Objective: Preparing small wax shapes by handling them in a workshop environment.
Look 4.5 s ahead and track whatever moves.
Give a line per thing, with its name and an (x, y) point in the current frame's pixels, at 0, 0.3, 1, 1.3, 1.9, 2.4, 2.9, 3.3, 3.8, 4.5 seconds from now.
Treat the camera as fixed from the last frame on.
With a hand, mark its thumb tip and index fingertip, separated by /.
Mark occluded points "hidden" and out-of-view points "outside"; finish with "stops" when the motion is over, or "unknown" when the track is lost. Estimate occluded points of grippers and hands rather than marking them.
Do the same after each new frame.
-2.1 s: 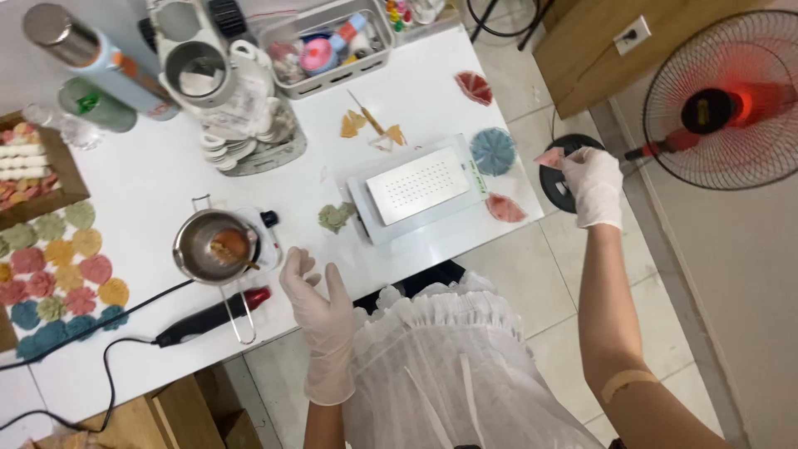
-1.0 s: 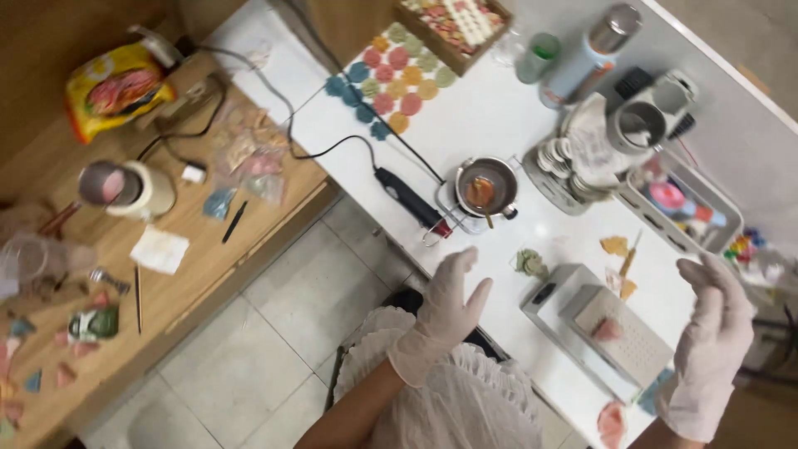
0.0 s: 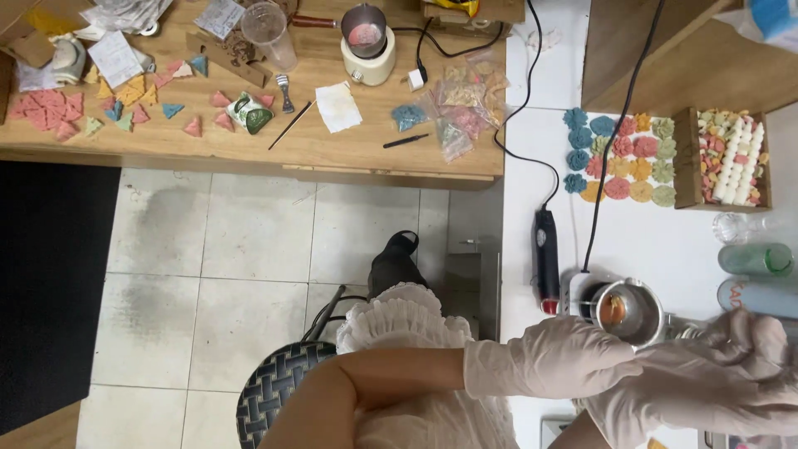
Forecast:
left hand: (633, 376)/(616, 362) (601, 274)/(603, 263) (542, 162)/(543, 157) (536, 166)/(534, 159) (555, 152)/(550, 154) (567, 166)/(563, 158) (561, 228)/(567, 201) (483, 235)/(492, 238) (578, 263)/(583, 252) (582, 208)/(572, 210)
right hand: (781, 386)/(757, 321) (728, 244)/(715, 251) (605, 66)/(573, 40) (545, 59)/(550, 45) (591, 80)/(569, 43) (593, 99)/(590, 52) (609, 134)/(623, 100) (718, 183)/(724, 141) (683, 200)/(727, 177) (717, 196)/(743, 174)

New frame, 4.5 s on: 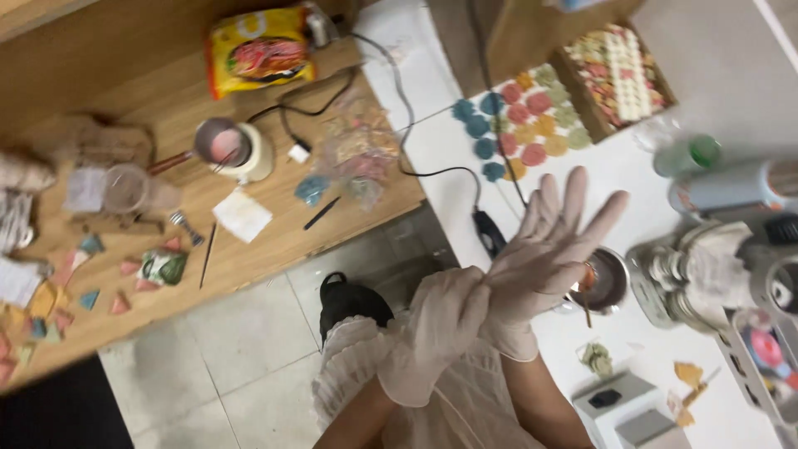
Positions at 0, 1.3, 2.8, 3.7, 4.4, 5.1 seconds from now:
layered pink and pale green wax triangle: (79, 258) hidden (610, 268) (681, 302) (726, 321) (728, 339)
thin pale pink sliver: (693, 327) (693, 327) (693, 327) hidden hidden (673, 323)
left hand: (485, 289)/(479, 288) (226, 233)/(198, 211) (563, 241)/(574, 240) (634, 277)/(634, 265) (673, 272)/(682, 286) (688, 294)/(682, 302)
right hand: (582, 270)/(607, 203) (508, 167)/(484, 173) outside (701, 338)/(708, 337) (723, 358)/(718, 355) (708, 351)/(710, 347)

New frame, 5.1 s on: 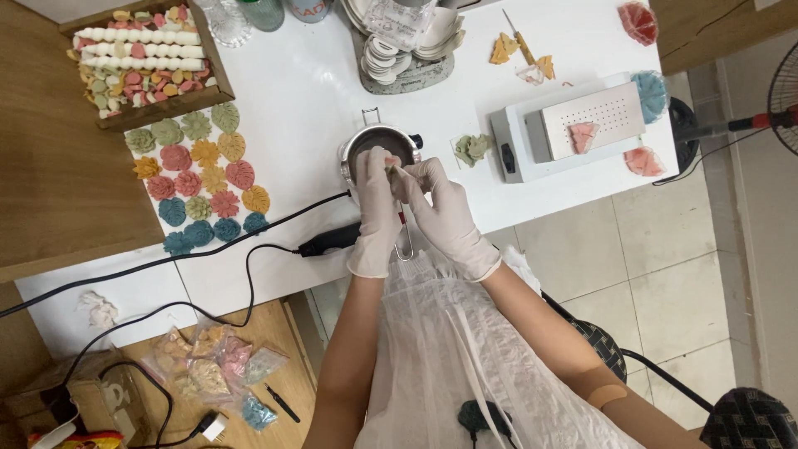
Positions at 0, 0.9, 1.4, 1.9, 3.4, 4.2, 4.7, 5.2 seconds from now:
left hand: (376, 151)/(389, 153) (375, 152)/(393, 166) (379, 157)/(394, 173) (380, 158)/(388, 177) (371, 158)/(385, 172) stops
right hand: (408, 180)/(408, 173) (404, 186)/(407, 179) (406, 191)/(407, 184) (402, 193)/(402, 184) (399, 192)/(400, 182) (398, 193)/(394, 183) (398, 197)/(393, 188) (391, 188)/(394, 182)

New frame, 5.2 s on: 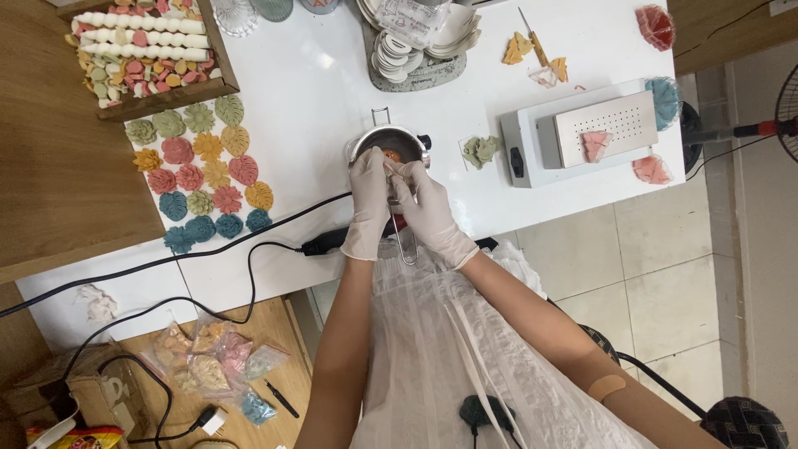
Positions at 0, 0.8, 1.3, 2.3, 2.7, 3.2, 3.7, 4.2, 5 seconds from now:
layered pink and pale green wax triangle: (390, 168) (370, 168) (374, 163) (374, 160) (374, 159) (373, 165) (363, 164) (363, 163) (372, 160)
left hand: (375, 150)/(386, 162) (349, 143)/(367, 167) (352, 140)/(374, 164) (355, 141)/(378, 164) (352, 140)/(376, 164) (350, 140)/(373, 164) (349, 145)/(364, 159) (350, 144)/(368, 154) (358, 139)/(368, 136)

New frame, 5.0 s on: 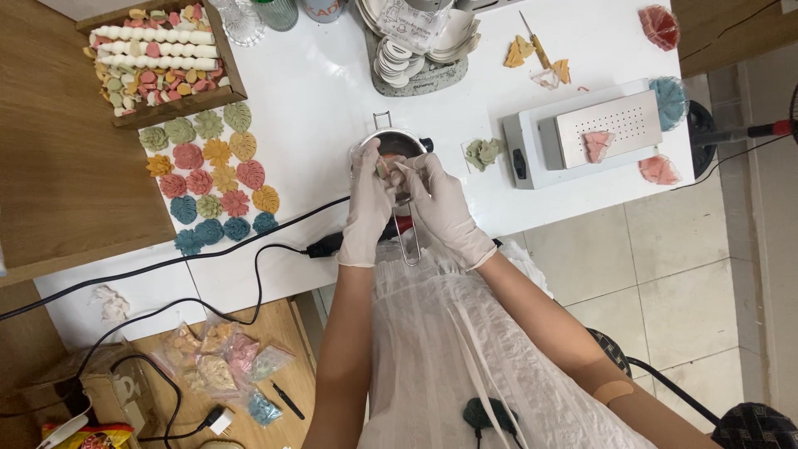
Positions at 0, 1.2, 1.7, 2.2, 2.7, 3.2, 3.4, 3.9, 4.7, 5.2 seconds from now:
left hand: (370, 149)/(380, 145) (376, 148)/(397, 167) (376, 151)/(399, 163) (377, 151)/(394, 165) (375, 152)/(391, 162) (374, 157)/(390, 169) (375, 155)/(392, 169) (360, 156)/(379, 174) (368, 154)/(390, 171) (367, 157)/(388, 171)
right hand: (406, 173)/(406, 169) (408, 176)/(413, 176) (406, 177)/(414, 174) (405, 181)/(409, 177) (401, 187)/(403, 179) (398, 187)/(396, 171) (403, 179)/(408, 177) (408, 179)/(413, 174) (398, 190)/(401, 186) (391, 193)/(399, 189)

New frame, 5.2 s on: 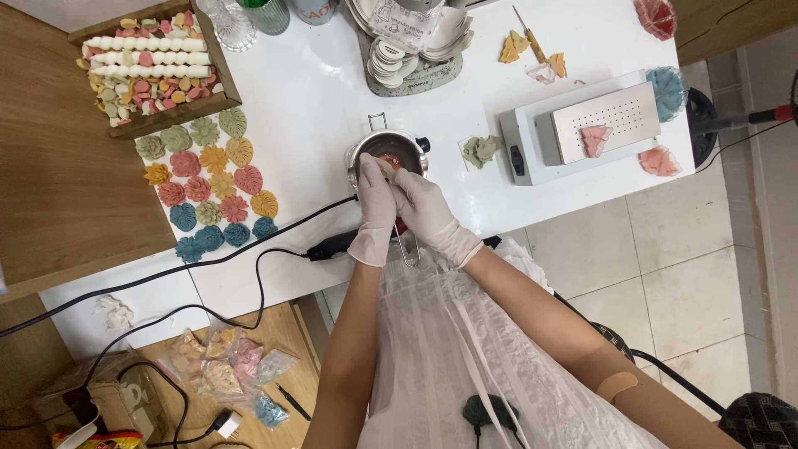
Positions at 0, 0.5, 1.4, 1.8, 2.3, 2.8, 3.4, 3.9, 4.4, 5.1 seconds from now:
layered pink and pale green wax triangle: (385, 167) (385, 169) (376, 174) (369, 178) (381, 165) (380, 163) (377, 161) (377, 154) stops
left hand: (366, 156)/(387, 169) (373, 162)/(386, 173) (357, 158)/(373, 174) (350, 160)/(370, 182) (358, 155)/(382, 167) (361, 153)/(382, 169) (357, 151)/(378, 163) (357, 143)/(379, 158) (362, 146)/(378, 162) (356, 143)/(373, 157)
right hand: (389, 191)/(397, 188) (388, 184)/(393, 180) (393, 178)/(394, 172) (393, 176)/(394, 174) (389, 180)/(394, 172) (386, 182)/(394, 180) (384, 175)/(383, 167) (387, 171)/(389, 163) (388, 175)/(393, 170) (383, 170)/(391, 169)

